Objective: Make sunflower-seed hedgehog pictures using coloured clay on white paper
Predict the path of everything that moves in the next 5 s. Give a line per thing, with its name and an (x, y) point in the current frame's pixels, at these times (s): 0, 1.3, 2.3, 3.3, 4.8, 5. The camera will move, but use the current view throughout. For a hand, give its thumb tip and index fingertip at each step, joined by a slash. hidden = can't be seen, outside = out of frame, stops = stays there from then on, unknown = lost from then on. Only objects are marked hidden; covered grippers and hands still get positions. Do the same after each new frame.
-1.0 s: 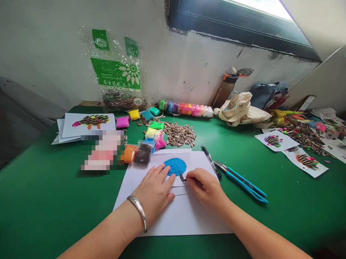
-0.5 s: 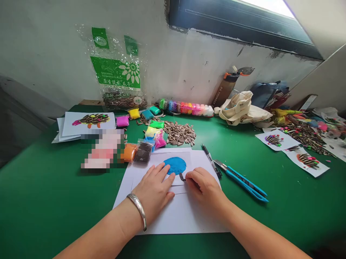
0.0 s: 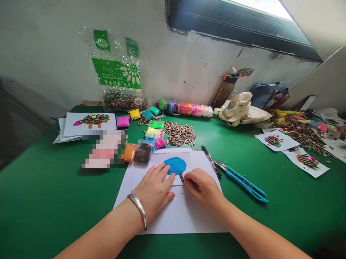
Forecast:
small dark brown clay piece: (182, 177) (182, 177) (172, 177) stops
left hand: (171, 192)/(175, 176) (171, 191)/(175, 176) (168, 185)/(172, 173) (165, 181)/(168, 180) (165, 181)/(168, 179) (165, 184)/(168, 180)
right hand: (189, 181)/(187, 185) (191, 179)/(188, 181) (181, 172)/(177, 173) (177, 176)/(172, 181) (178, 173)/(174, 177) (179, 174)/(176, 177)

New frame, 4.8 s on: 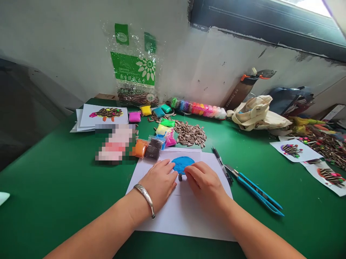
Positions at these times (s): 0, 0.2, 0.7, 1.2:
right hand: (189, 173)/(184, 176) (190, 174)/(186, 177) (190, 175)/(188, 183) (189, 177)/(186, 183)

